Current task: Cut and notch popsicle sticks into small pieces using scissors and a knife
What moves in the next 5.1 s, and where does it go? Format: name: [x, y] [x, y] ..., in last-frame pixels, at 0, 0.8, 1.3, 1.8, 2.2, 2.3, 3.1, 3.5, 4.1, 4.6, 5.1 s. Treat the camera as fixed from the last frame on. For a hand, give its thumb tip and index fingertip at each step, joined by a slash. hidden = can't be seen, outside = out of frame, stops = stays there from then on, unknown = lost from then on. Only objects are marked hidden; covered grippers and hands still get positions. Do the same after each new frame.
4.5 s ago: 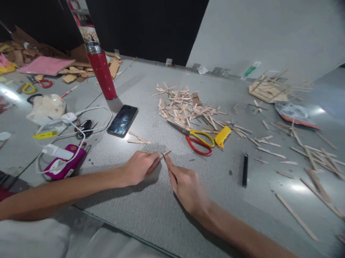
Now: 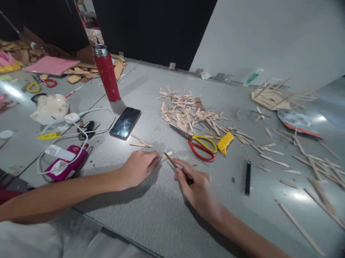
right hand: [179, 171]/[172, 160] [178, 173]/[170, 163] [175, 171]/[166, 164] [174, 172]/[166, 168] [175, 173]/[167, 169] [175, 173]/[167, 168] [175, 178]/[167, 167] [177, 184]/[167, 169] [180, 179]/[172, 168] stops

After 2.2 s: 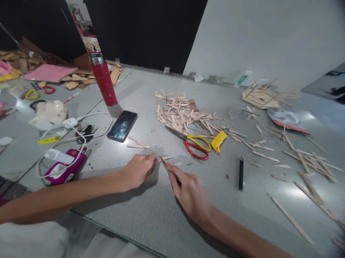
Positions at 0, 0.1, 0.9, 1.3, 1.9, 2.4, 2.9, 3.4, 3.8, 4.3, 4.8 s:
right hand: [171, 172]/[164, 169] [171, 172]/[163, 168] [172, 177]/[164, 167] [174, 182]/[164, 169] [175, 177]/[168, 168] [175, 180]/[168, 169] [174, 178]/[166, 168] [172, 175]/[165, 165] [178, 182]/[167, 169] [175, 178]/[165, 167] [173, 176]/[164, 165]

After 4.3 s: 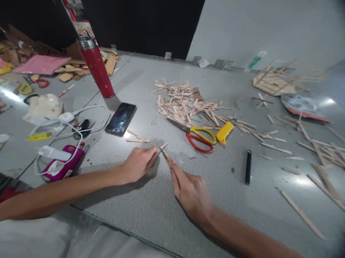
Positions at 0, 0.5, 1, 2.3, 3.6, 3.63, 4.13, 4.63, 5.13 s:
wooden popsicle stick with pen marks: [161, 148] [160, 147] [159, 145] [159, 144] [164, 151] [164, 151] [165, 151] [170, 161] [170, 166]
slim gold craft knife: [169, 160] [167, 158] [167, 156] [165, 155] [186, 147] stops
left hand: [156, 154]/[154, 161] [156, 153]/[153, 160] [154, 152]/[153, 158] [153, 147]/[153, 152] [157, 150]/[147, 168] [157, 150]/[147, 168] [157, 151]/[162, 154] [161, 158]/[160, 164] [166, 169]/[168, 174]
right hand: [177, 172]/[166, 161] [174, 171]/[165, 159] [174, 168]/[164, 156] [172, 166]/[164, 155] unknown

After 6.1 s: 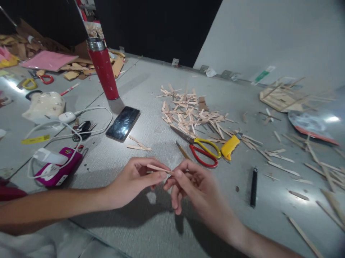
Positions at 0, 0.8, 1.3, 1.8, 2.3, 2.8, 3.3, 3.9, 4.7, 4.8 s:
wooden popsicle stick with pen marks: [163, 171] [171, 169] [196, 173] [219, 208] [218, 225] [219, 226] [212, 226] [212, 227] [208, 179] [213, 186]
scissors with red and yellow handles: [195, 143] [226, 149] [212, 203] [216, 234] [214, 236] [213, 236] [213, 238] [213, 238] [212, 234] [224, 236]
left hand: [169, 174]/[168, 178] [167, 168]/[165, 179] [185, 178]/[181, 189] [202, 208]/[192, 232] [207, 228]/outside [207, 232]/[198, 257] [206, 231]/[195, 257] [210, 234]/outside [189, 194]/[193, 209] [192, 192]/[191, 213]
right hand: [172, 167]/[174, 179] [209, 163]/[211, 162] [210, 216]/[180, 219] outside/[186, 233] unknown

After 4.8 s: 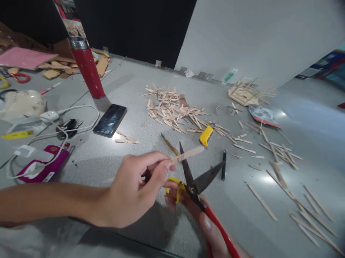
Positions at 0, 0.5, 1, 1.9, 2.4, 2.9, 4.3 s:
wooden popsicle stick with pen marks: [183, 156] [188, 181] [187, 181] [187, 182] [185, 183] [183, 184] [181, 185]
scissors with red and yellow handles: [192, 190] [190, 194] [189, 194] [189, 195] [187, 196] [186, 198] [186, 198]
left hand: [168, 162]/[169, 179] [179, 182]/[176, 207] [178, 182]/[175, 208] [178, 184]/[175, 207] [179, 183]/[176, 206] [179, 187]/[169, 210] [183, 189]/[168, 216]
right hand: [198, 216]/[166, 192] [190, 227]/[169, 196] [188, 227]/[171, 194] [186, 225]/[174, 196] [184, 228]/[170, 199] [183, 209]/[170, 212] [180, 206]/[172, 215]

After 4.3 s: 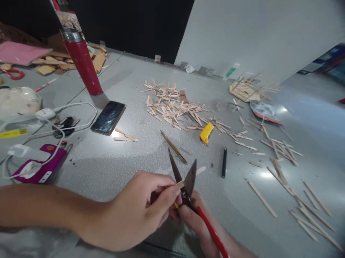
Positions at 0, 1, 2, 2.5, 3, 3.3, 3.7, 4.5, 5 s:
wooden popsicle stick with pen marks: [181, 184] [187, 187] [184, 194] [183, 193] [183, 172] [173, 152] [181, 163] [183, 169] [180, 167]
scissors with red and yellow handles: [186, 197] [188, 206] [189, 207] [188, 205] [186, 197] [189, 181] [181, 180] [180, 198] [180, 198]
left hand: [183, 188]/[168, 216] [185, 197]/[167, 228] [188, 204]/[171, 233] [188, 199]/[175, 234] [183, 180]/[170, 212] [175, 164]/[164, 198] [183, 174]/[163, 206] [185, 178]/[163, 214] [182, 177]/[163, 211]
right hand: [181, 205]/[172, 214] [187, 222]/[169, 213] [184, 217]/[169, 234] [180, 212]/[171, 232] [190, 217]/[171, 216] [175, 188]/[178, 190] [189, 187]/[178, 175] [180, 172]/[177, 180] [178, 166]/[175, 179]

